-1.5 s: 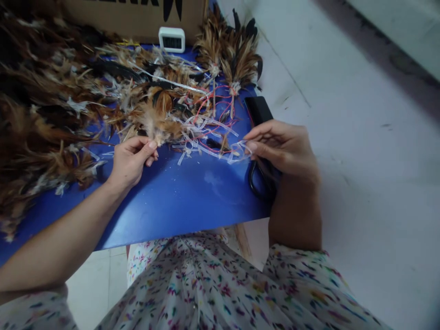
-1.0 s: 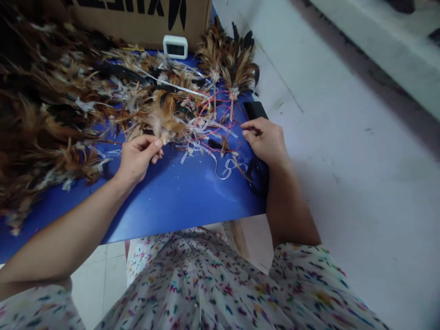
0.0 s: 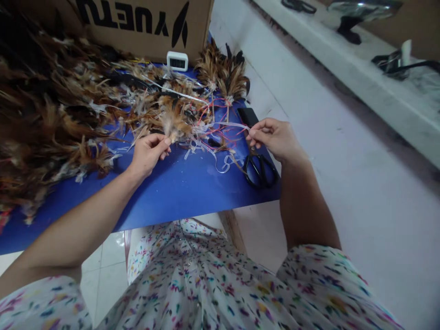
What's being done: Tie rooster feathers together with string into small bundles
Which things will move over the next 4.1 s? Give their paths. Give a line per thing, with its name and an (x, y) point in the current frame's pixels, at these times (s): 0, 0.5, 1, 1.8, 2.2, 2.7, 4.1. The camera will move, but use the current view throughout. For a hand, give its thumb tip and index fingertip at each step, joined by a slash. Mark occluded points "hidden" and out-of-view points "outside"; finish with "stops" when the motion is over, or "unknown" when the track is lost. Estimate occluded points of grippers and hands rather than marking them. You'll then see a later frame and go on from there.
straight white plastic strip: (230, 125) (229, 156) (216, 180) stops
thin red string: (230, 142) (230, 142) (233, 148) (227, 131) (206, 135) (180, 150) (177, 149)
right hand: (246, 133)/(251, 134) (245, 167)/(250, 165) (245, 150)/(243, 150) (237, 128)/(236, 128) (203, 138)/(210, 133) (178, 155)/(184, 147) (187, 155)/(184, 155)

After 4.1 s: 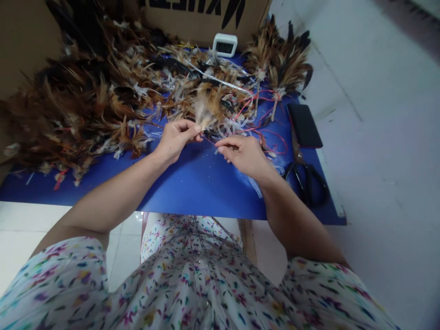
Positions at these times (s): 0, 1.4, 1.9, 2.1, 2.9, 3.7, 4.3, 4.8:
small tan feather bundle: (208, 108) (234, 152) (220, 125) (221, 125) (218, 146) (229, 127) (226, 129) (230, 124)
thin red string: (210, 140) (215, 153) (210, 140) (210, 140) hidden (212, 141) stops
left hand: (207, 124)/(199, 133) (223, 160)/(213, 160) (213, 136)/(207, 141) (210, 136)/(206, 142) unknown
right hand: (219, 148)/(215, 148) (218, 146)/(221, 149) (211, 143)/(215, 148) (213, 144)/(212, 146) (217, 144)/(216, 149) (209, 140)/(219, 144) (208, 136)/(218, 143) (214, 134)/(223, 142)

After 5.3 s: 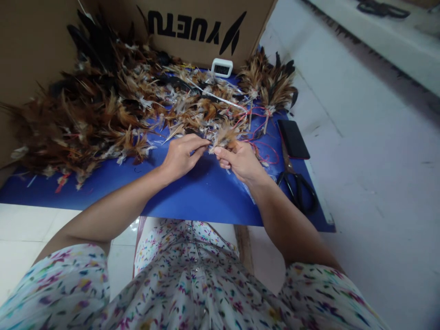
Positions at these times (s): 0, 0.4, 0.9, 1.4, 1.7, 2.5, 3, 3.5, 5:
small tan feather bundle: (224, 138) (220, 140) (217, 149) (217, 150) (216, 150) (213, 149) (212, 153) (213, 147) (211, 151)
thin red string: (211, 147) (208, 148) (208, 156) (208, 158) (206, 158) (210, 155) stops
left hand: (205, 147)/(210, 147) (207, 144)/(203, 148) (212, 146)/(205, 149) (211, 146)/(205, 149) (212, 147)/(205, 151) (214, 150)/(208, 149) (216, 153)/(207, 152) (218, 154)/(207, 151) (216, 156)/(206, 152)
right hand: (213, 149)/(220, 152) (210, 153)/(217, 154) (207, 162)/(213, 160) (206, 164)/(213, 164) (205, 165)/(210, 162) (212, 156)/(213, 159) (215, 156)/(214, 159) (211, 153)/(214, 156) (211, 156)/(214, 158)

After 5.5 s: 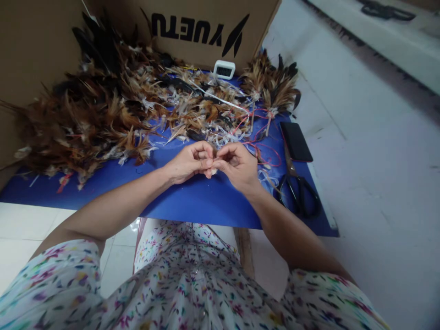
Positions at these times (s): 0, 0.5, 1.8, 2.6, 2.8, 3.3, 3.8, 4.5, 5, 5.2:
small tan feather bundle: (214, 159) (213, 159) (214, 157) (214, 153) (216, 159) (212, 176) (208, 177) (206, 173) stops
left hand: (217, 163)/(208, 158) (217, 162)/(210, 156) (219, 156)/(209, 156) (221, 158)/(208, 156) (221, 159)/(208, 157) (217, 157)/(205, 153) stops
right hand: (211, 165)/(218, 157) (212, 161)/(218, 162) (217, 151)/(218, 158) (216, 157)/(216, 162) (218, 156)/(215, 152) (217, 157)/(215, 152) (209, 158)/(216, 158) (212, 158)/(212, 157) stops

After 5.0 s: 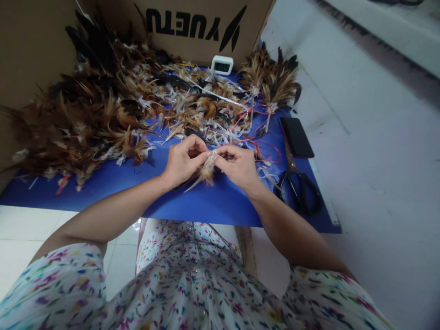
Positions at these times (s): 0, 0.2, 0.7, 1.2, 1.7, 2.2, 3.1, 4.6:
small tan feather bundle: (206, 170) (207, 170) (208, 171) (209, 172) (211, 174) (219, 169) (215, 165) (223, 141)
left hand: (214, 154)/(203, 153) (214, 154)/(205, 152) (212, 154)/(205, 150) (212, 154)/(204, 148) (209, 150)/(200, 145) (206, 145)/(194, 140) (213, 147)/(206, 153) (214, 139)/(215, 165)
right hand: (213, 157)/(212, 159) (213, 158)/(213, 160) (215, 158)/(215, 162) (217, 159)/(215, 162) (219, 158)/(218, 160) (225, 154)/(225, 156) (221, 155)/(222, 157) (233, 143)/(225, 147)

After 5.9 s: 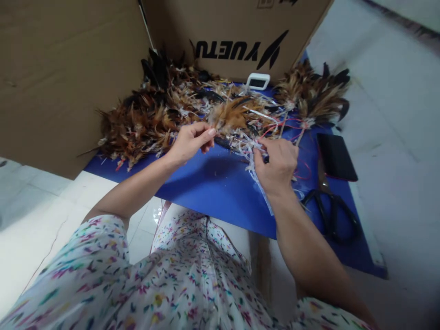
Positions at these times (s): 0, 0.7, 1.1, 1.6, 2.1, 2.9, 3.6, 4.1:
small tan feather bundle: (229, 115) (121, 123) hidden hidden hidden hidden hidden hidden
brown feather tuft with white base: hidden hidden hidden hidden (238, 119) (240, 120) (233, 110) (232, 134)
left hand: (219, 129)/(212, 140) (112, 124)/(112, 130) (148, 121)/(155, 119) (225, 125)/(224, 115) (224, 129)/(231, 120) (238, 120)/(244, 121) (235, 100)/(233, 102) (232, 125)/(229, 126)
right hand: (254, 149)/(256, 143) (254, 151)/(251, 147) (249, 158)/(243, 151) (248, 156)/(242, 155) (248, 156)/(243, 155) (249, 155)/(243, 156) (250, 153)/(243, 154) (238, 150)/(238, 147)

